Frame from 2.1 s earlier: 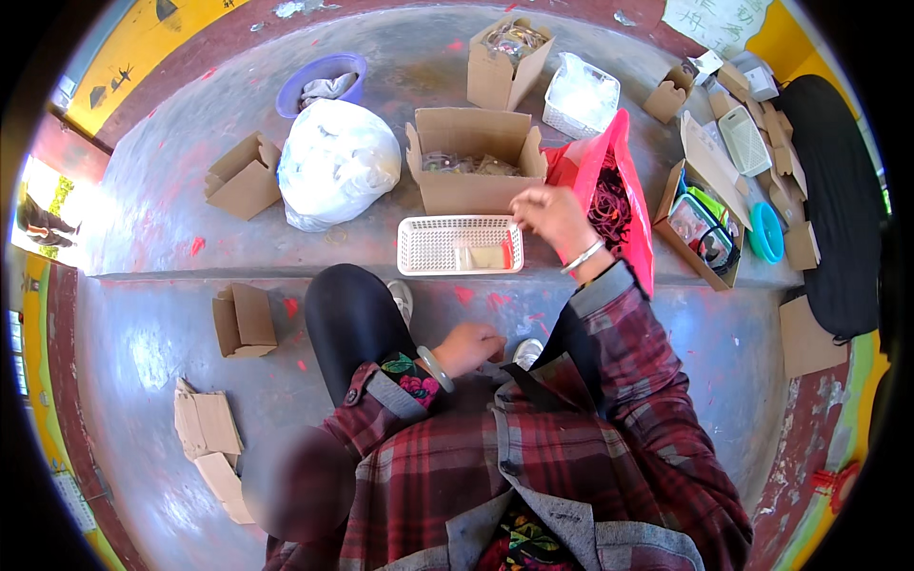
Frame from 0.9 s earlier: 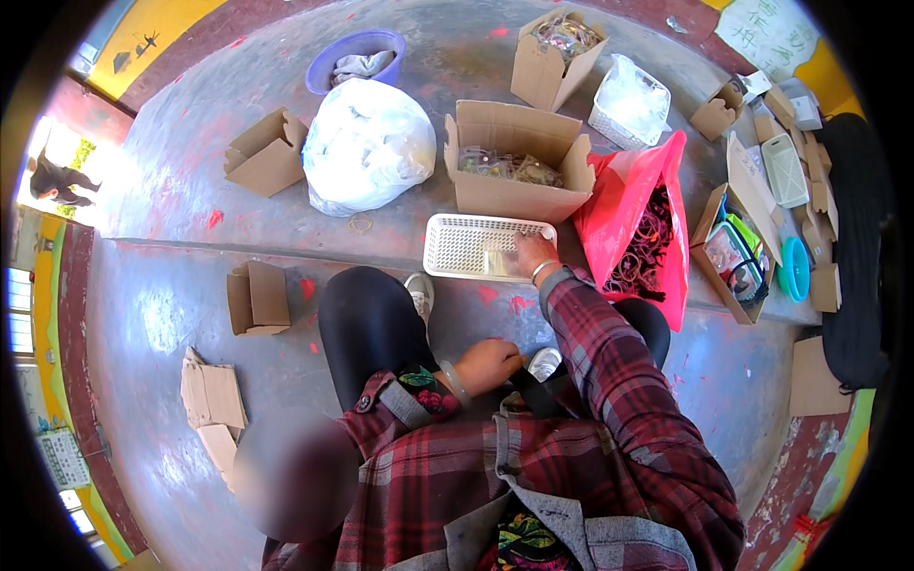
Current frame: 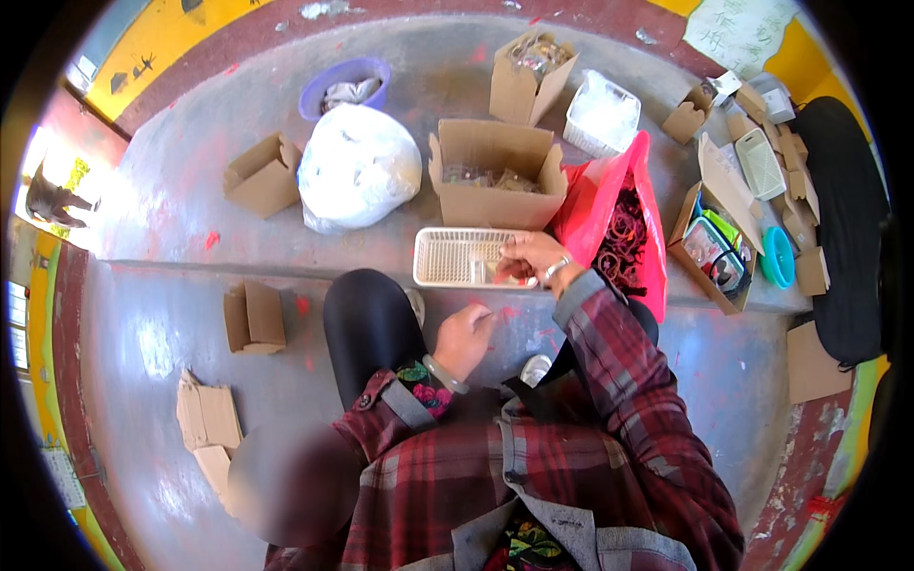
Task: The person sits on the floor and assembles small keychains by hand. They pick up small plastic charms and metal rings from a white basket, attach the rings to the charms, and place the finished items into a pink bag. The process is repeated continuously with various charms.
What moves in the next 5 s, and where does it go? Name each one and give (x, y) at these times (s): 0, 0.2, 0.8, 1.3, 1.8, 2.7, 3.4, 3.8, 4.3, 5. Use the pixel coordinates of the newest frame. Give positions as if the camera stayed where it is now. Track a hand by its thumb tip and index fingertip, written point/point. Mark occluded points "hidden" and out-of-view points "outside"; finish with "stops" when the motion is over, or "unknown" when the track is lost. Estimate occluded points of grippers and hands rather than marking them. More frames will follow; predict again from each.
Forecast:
small clear plastic pouch with red strip: (503, 270) (510, 286) (536, 336) (528, 331) (527, 336) (536, 335) (529, 337) (527, 338) (529, 337) (516, 326)
left hand: (492, 319)/(488, 312) (493, 316)/(486, 276) (508, 308)/(517, 305) (506, 301)/(512, 301) (505, 302)/(515, 302) (523, 320)/(529, 322) (509, 308)/(513, 305) (508, 311)/(511, 310) (514, 316)/(516, 312) (511, 315)/(510, 317)
right hand: (502, 249)/(499, 254) (525, 272)/(517, 274) (556, 296)/(542, 296) (526, 325)/(526, 331) (519, 330)/(517, 332) (539, 301)/(534, 307) (527, 320)/(526, 323) (524, 326)/(521, 326) (523, 329)/(524, 328) (519, 329)/(515, 321)

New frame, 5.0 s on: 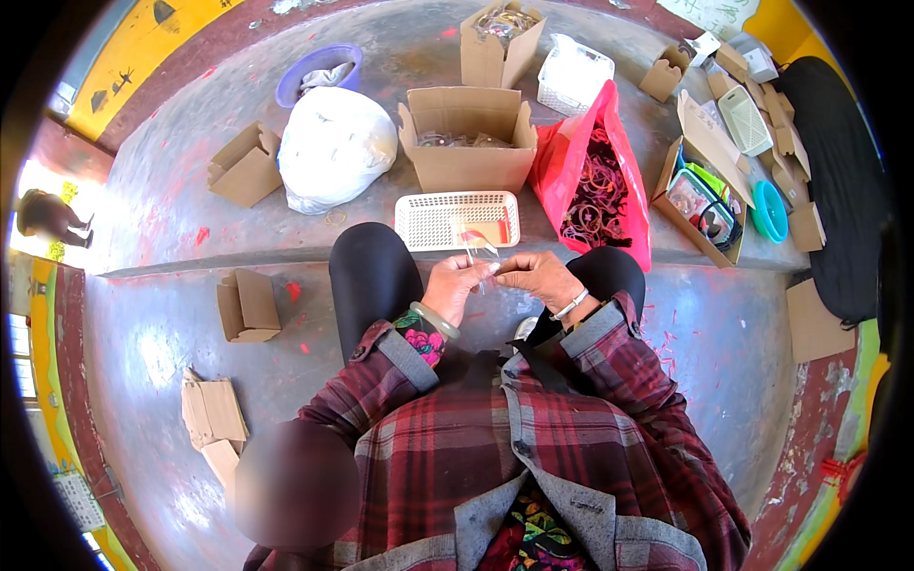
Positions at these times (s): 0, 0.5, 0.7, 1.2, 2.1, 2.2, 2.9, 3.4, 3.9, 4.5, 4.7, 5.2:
small clear plastic pouch with red strip: (481, 261) (492, 270) (493, 268) (474, 254) (463, 243) (485, 245) (508, 283) (515, 274) (517, 283) stops
left hand: (490, 267)/(489, 270) (498, 272)/(497, 271) (496, 273)/(498, 271) (484, 258)/(484, 259) (464, 265)/(463, 263) (492, 270)/(491, 271) (509, 290)/(505, 285) (504, 284)/(510, 282) (505, 289)/(512, 285) (505, 296)/(508, 294) (507, 297)/(509, 290) (512, 302)/(515, 294)
right hand: (500, 281)/(496, 274) (504, 283)/(505, 281) (505, 281)/(507, 283) (506, 285)/(500, 275) (524, 268)/(522, 256) (540, 269)/(539, 250) (524, 289)/(527, 286) (536, 270)/(536, 269) (537, 278)/(533, 278) (539, 277)/(534, 282) (539, 276)/(531, 281) (536, 284)/(530, 283)

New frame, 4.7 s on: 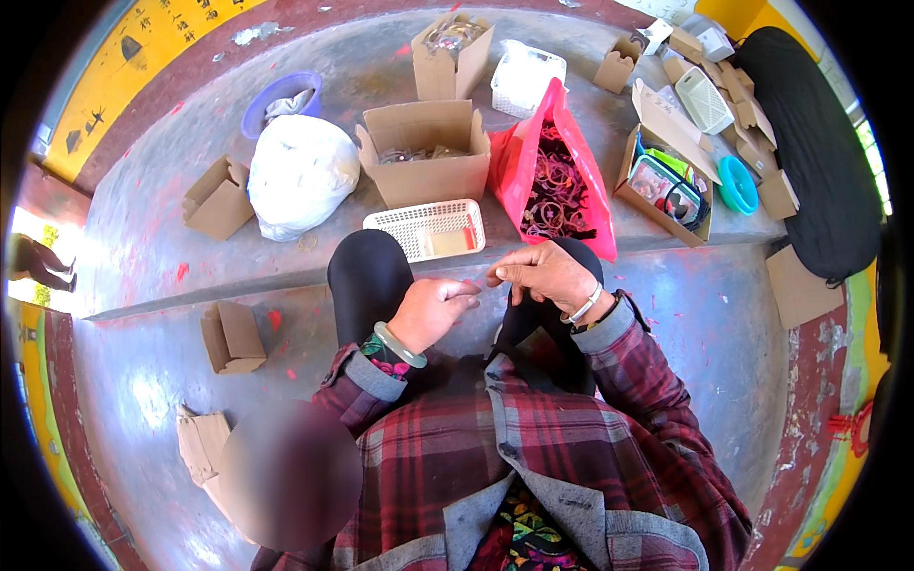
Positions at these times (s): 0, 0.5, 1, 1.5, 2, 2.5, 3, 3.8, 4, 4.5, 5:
small clear plastic pouch with red strip: (478, 288) (481, 290) (479, 289) (483, 292) (493, 289) (495, 291) (500, 294) (475, 291) (477, 285) (461, 255) (447, 256)
left hand: (472, 299)/(475, 292) (478, 303)/(481, 295) (487, 305)/(487, 268) (502, 312)/(507, 297) (493, 299)/(497, 289) (502, 309)/(498, 290) (499, 313)/(495, 298) (481, 297)/(483, 288) (484, 290)/(488, 278) (466, 271)/(465, 267) (454, 269)/(453, 268)
right hand: (500, 274)/(494, 280) (498, 282)/(493, 282) (503, 294)/(495, 292) (494, 292)/(490, 295) (503, 264)/(496, 251) (516, 306)/(488, 294) (503, 309)/(486, 311) (494, 297)/(475, 296) (489, 289)/(473, 286) (539, 203)/(530, 202) (568, 181)/(568, 179)

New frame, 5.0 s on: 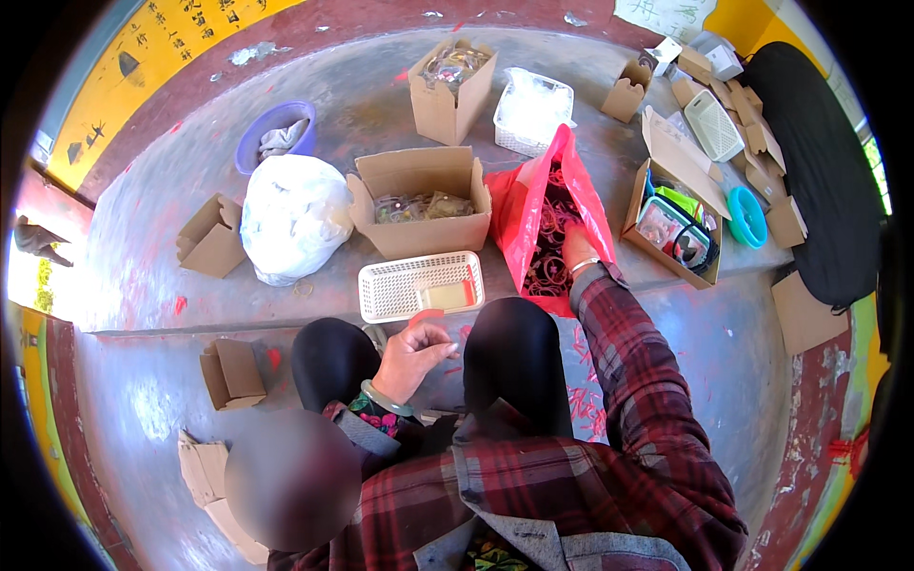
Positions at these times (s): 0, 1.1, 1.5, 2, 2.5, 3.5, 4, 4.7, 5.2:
small clear plastic pouch with red strip: (441, 333) (452, 357) (440, 375) (441, 383) (441, 374) (453, 380) (452, 392) stops
tan cord loop with yellow charms: hidden (489, 325) (459, 359) (460, 360) (465, 360) (469, 388) (466, 397) (470, 402) (476, 365)
left hand: (449, 347)/(448, 345) (459, 363)/(461, 357) (450, 363)/(454, 357) (445, 361)/(452, 354) (442, 354)/(448, 345) (464, 371)/(471, 350) (471, 381)/(476, 354) (471, 386)/(471, 355) (473, 391)/(475, 361)
right hand: (572, 228)/(572, 225) (511, 315)/(494, 306) (464, 365)/(458, 351) (464, 357)/(468, 340) (460, 352)/(459, 348) (472, 395)/(466, 384) (469, 401)/(461, 395) (476, 407)/(469, 399) (469, 358)/(471, 356)

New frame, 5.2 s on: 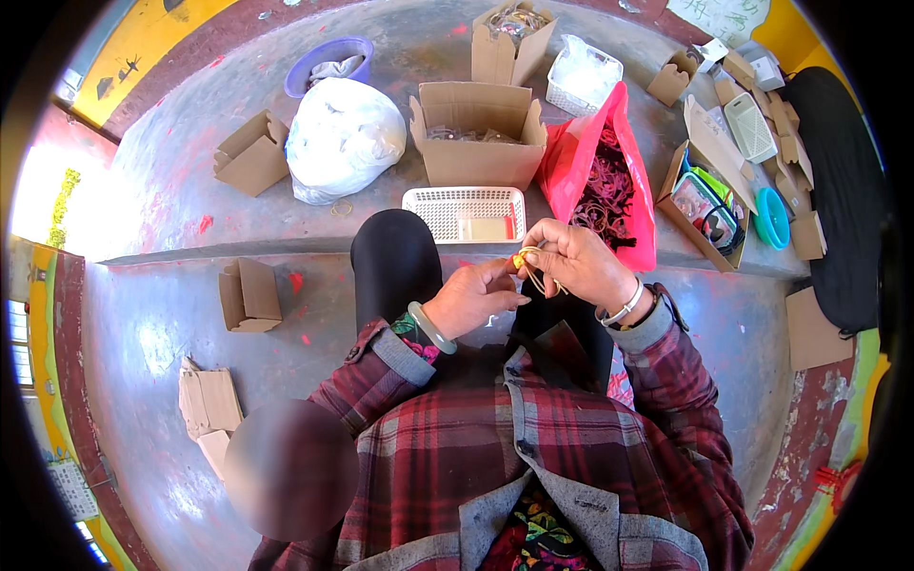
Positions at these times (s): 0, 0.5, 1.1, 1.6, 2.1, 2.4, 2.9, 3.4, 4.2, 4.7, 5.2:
small clear plastic pouch with red strip: (500, 300) (502, 297) (504, 293) (506, 294) (508, 293) (507, 289) (506, 290) (508, 286) (510, 275) (528, 256) (521, 266)
left hand: (519, 303)/(524, 274) (518, 302)/(525, 275) (518, 297)/(525, 273) (523, 292)/(529, 279) (525, 292)/(534, 275) (515, 283)/(526, 251) (517, 285)/(526, 263) (515, 283)/(527, 275) (511, 269)/(514, 261) (511, 273)/(523, 262) (505, 260)/(506, 240)
right hand: (527, 257)/(528, 259) (526, 258)/(528, 258) (530, 263)/(530, 255) (535, 264)/(537, 261) (532, 265)/(539, 260) (533, 262)/(541, 254) (532, 265)/(538, 258) (532, 263)/(533, 251) (529, 262)/(530, 255) (540, 274)/(539, 263) (538, 281)/(537, 273)

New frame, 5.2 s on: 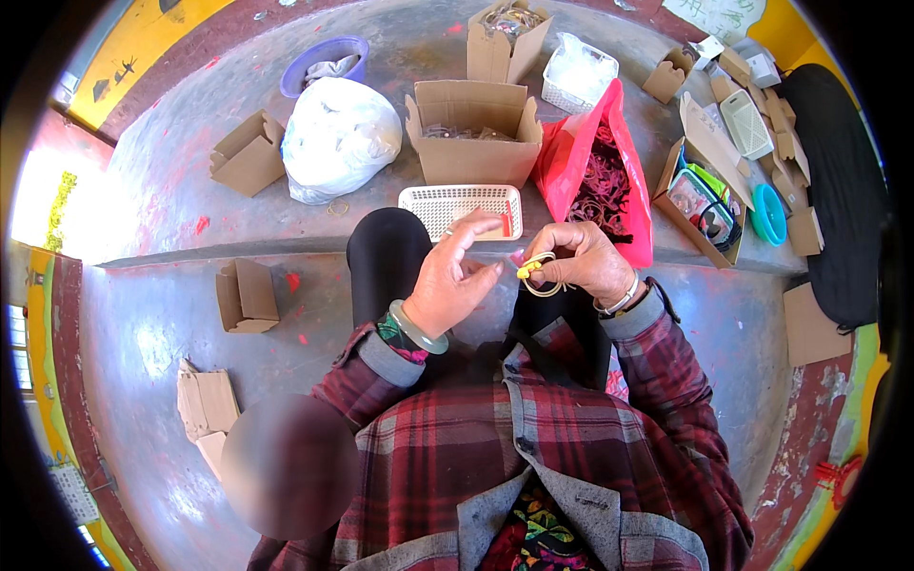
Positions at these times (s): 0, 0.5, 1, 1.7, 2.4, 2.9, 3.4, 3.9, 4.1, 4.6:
small clear plastic pouch with red strip: (518, 263) (506, 281) (499, 287) (503, 283) (506, 284) (511, 287) (513, 278) (512, 280) (514, 286) (533, 255)
tan cord loop with yellow charms: (537, 273) (539, 270) (523, 275) (521, 263) (528, 268) (530, 268) (526, 266) (526, 270) (524, 282) (539, 258)
left hand: (502, 257)/(503, 236) (507, 272)/(512, 268) (487, 266)/(502, 267) (499, 263)/(512, 255) (509, 266)/(524, 258) (522, 282)/(529, 270) (524, 286)/(528, 268) (518, 288)/(505, 240) (519, 297)/(520, 243) (501, 260)/(485, 216)
right hand: (535, 277)/(535, 269) (542, 279)/(538, 271) (528, 281)/(527, 271) (529, 265)/(534, 262) (531, 270)/(526, 263) (531, 271)/(532, 262) (527, 268)/(526, 243) (527, 279)/(522, 269) (527, 290)/(522, 283) (529, 251)/(529, 253)

